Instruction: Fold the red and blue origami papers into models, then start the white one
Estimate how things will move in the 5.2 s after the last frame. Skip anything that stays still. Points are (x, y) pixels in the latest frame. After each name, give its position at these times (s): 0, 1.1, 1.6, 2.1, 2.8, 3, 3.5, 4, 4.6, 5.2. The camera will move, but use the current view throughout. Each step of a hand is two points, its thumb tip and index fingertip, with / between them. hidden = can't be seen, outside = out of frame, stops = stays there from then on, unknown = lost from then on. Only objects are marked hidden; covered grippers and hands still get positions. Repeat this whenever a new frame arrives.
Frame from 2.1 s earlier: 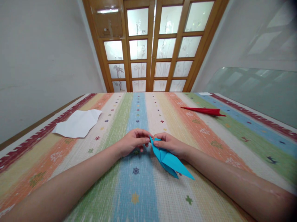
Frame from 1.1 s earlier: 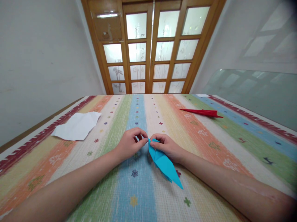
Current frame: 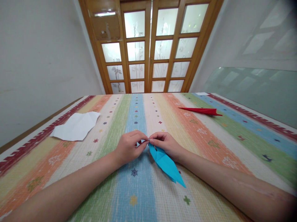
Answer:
blue origami crane: (163, 160) (158, 157) (151, 145) (155, 139) (145, 134) (149, 134) (152, 142) (150, 140) (152, 137) (152, 136)
left hand: (147, 142)/(149, 143) (149, 139)/(148, 140) (142, 129)/(141, 131) (149, 137)/(147, 142) (148, 135)/(147, 141) (149, 138)/(148, 144) (153, 143)/(148, 152) (152, 140)/(149, 148) (151, 138)/(150, 147) (150, 137)/(148, 147)
right hand: (149, 141)/(148, 142) (151, 137)/(148, 133) (149, 140)/(148, 139) (156, 134)/(154, 134) (154, 135)/(152, 125) (157, 127)/(152, 127) (155, 132)/(153, 133) (153, 133)/(155, 135) (154, 130)/(158, 137) (157, 128)/(159, 135)

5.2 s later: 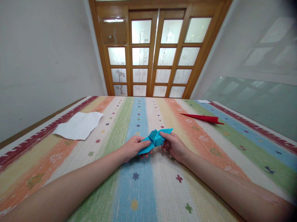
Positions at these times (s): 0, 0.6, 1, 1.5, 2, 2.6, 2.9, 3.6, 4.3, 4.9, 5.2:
blue origami crane: (155, 140) (155, 140) (154, 141) (155, 143) (153, 139) (151, 137) (151, 135) (147, 139) (149, 132) (149, 134) (145, 136)
left hand: (153, 141)/(150, 150) (154, 141)/(151, 150) (154, 142)/(151, 150) (154, 143)/(151, 151) (150, 140)/(148, 149) (146, 135)/(144, 144) (143, 130)/(139, 138) (142, 131)/(139, 137) (138, 126)/(136, 133) (138, 128)/(140, 129) (137, 126)/(141, 129)

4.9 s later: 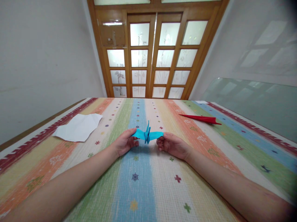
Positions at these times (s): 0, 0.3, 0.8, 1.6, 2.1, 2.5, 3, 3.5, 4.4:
blue origami crane: (148, 136) (144, 138) (147, 140) (147, 133) (154, 139) (155, 138) (155, 139) (155, 141) (154, 142)
left hand: (137, 129)/(139, 131) (136, 127)/(140, 130) (139, 132)/(140, 134) (139, 132)/(139, 134) (149, 147)/(145, 140) (150, 151)/(152, 147) stops
right hand: (162, 136)/(160, 139) (158, 136)/(158, 140) (160, 136)/(159, 138) (159, 134)/(158, 136) (163, 130)/(164, 125) (161, 131)/(159, 126) (158, 133)/(158, 126) (158, 134)/(157, 130) (157, 136)/(155, 131)

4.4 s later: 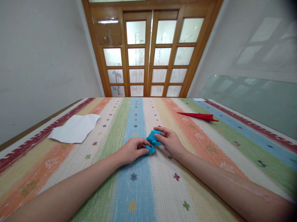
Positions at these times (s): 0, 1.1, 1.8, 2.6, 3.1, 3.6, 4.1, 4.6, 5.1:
blue origami crane: (152, 141) (152, 139) (151, 135) (151, 135) (149, 136) (147, 142) (144, 144) stops
left hand: (150, 151)/(152, 148) (148, 145)/(148, 140) (143, 137)/(143, 132) (143, 135)/(142, 131) (143, 137)/(142, 133) (144, 138)/(143, 132) (145, 140)/(145, 143) (146, 141)/(146, 144) (146, 142)/(146, 143)
right hand: (155, 134)/(154, 129) (158, 130)/(155, 130) (161, 129)/(162, 122) (162, 127)/(162, 123) (162, 127)/(163, 123) (153, 139)/(153, 129) (152, 141)/(150, 140) (153, 139)/(153, 140) (151, 143)/(150, 135)

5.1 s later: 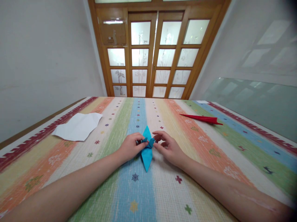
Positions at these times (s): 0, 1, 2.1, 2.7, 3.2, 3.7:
blue origami crane: (148, 146) (147, 145) (147, 142) (148, 144) (148, 143) (153, 139)
left hand: (148, 143)/(149, 144) (147, 140)/(147, 140) (144, 138)/(142, 140) (145, 140)/(146, 138) (137, 129)/(142, 130) (133, 127)/(138, 128)
right hand: (154, 144)/(152, 136) (156, 140)/(155, 142) (154, 140)/(156, 144) (154, 141)/(152, 140) (153, 142)/(152, 140) (157, 135)/(159, 138)

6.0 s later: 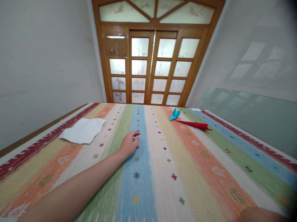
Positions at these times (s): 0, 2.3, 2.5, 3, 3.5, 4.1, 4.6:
white paper sheet: (84, 130) (82, 129) (82, 129) (82, 129) (80, 130) (77, 130) (101, 128)
left hand: (139, 137)/(140, 134) (103, 130)/(98, 131) (102, 130)/(97, 130) (102, 130)/(97, 131) (101, 129)/(97, 130) (99, 128)/(98, 128) (119, 130)/(116, 133)

